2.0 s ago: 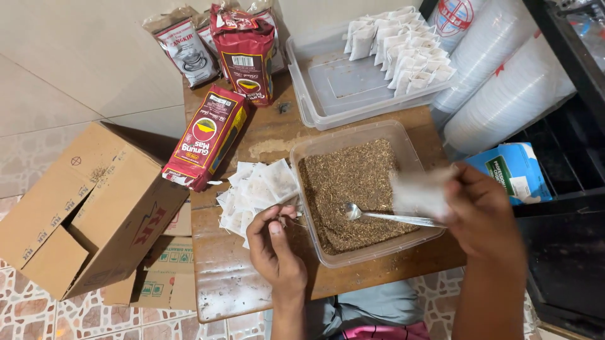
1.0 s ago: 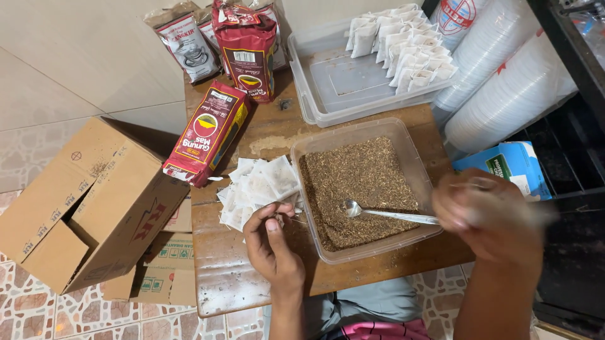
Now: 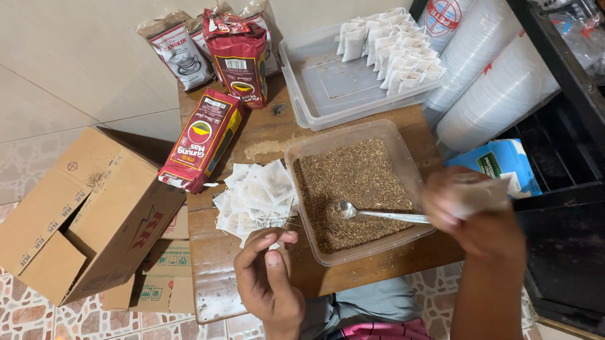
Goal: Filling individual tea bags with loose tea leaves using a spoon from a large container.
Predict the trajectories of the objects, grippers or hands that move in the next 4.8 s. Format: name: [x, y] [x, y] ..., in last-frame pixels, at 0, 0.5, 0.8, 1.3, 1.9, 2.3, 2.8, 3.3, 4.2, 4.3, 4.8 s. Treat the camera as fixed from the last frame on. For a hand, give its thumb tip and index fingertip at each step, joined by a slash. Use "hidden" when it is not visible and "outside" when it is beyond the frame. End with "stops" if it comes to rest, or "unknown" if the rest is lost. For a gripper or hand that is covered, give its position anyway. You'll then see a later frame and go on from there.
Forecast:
white drawstring tea bag: [480, 196] [433, 195] [385, 214] [386, 197] [336, 160] [300, 155] [308, 160] [306, 159] [327, 165] [331, 167] [335, 175]
long metal spoon: [389, 215] [389, 215] [389, 215] [389, 215] [389, 215] [381, 211] [375, 200] [375, 196] [428, 177] [430, 173] [361, 177]
left hand: [271, 256]/[272, 241] [306, 252]/[307, 233] [393, 253]/[360, 196] [390, 209]/[386, 177] [343, 175]/[334, 145] [311, 163]/[295, 134] [317, 170]/[301, 138] [320, 171]/[295, 136] [336, 183]/[326, 155] [338, 185]/[329, 156] [345, 194]/[337, 156]
right hand: [459, 221]/[442, 206] [426, 196]/[425, 171] [411, 198]/[407, 199] [399, 201]/[400, 197] [422, 219]/[440, 214] [428, 228]/[442, 218] [404, 219]/[413, 206] [406, 212]/[397, 207] [495, 193]/[481, 190] [500, 186]/[480, 184] [437, 220]/[432, 208]

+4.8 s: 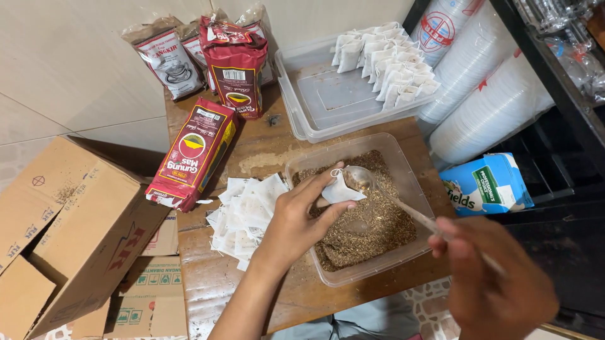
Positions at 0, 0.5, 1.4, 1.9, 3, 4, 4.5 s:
white drawstring tea bag: [340, 191] [314, 166] [340, 190] [342, 196] [339, 192] stops
long metal spoon: [419, 217] [391, 216] [456, 202] [432, 207] [413, 217] [415, 217] [418, 221]
left hand: [351, 210]/[342, 172] [328, 184]/[309, 153] [350, 212]/[343, 174] [351, 217]/[341, 179] [350, 217]/[345, 173] [349, 214]/[345, 179] [346, 210]/[343, 180]
right hand: [453, 240]/[445, 227] [417, 229]/[411, 221] [508, 211]/[493, 215] [472, 223]/[459, 221] [460, 263]/[441, 242] [452, 246]/[434, 235] [450, 244]/[425, 237]

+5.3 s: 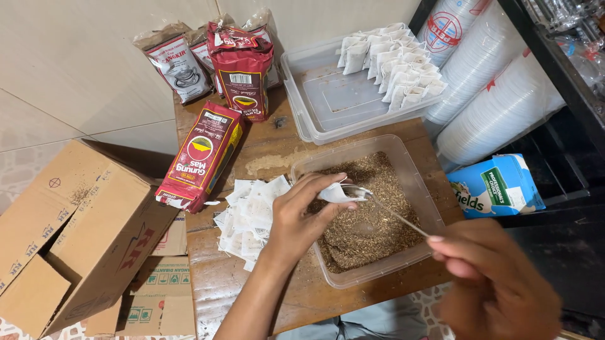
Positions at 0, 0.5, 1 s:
long metal spoon: [416, 229] [406, 232] [404, 236]
right hand: [461, 248]/[432, 242] [446, 244]/[418, 242] [445, 253]/[417, 249]

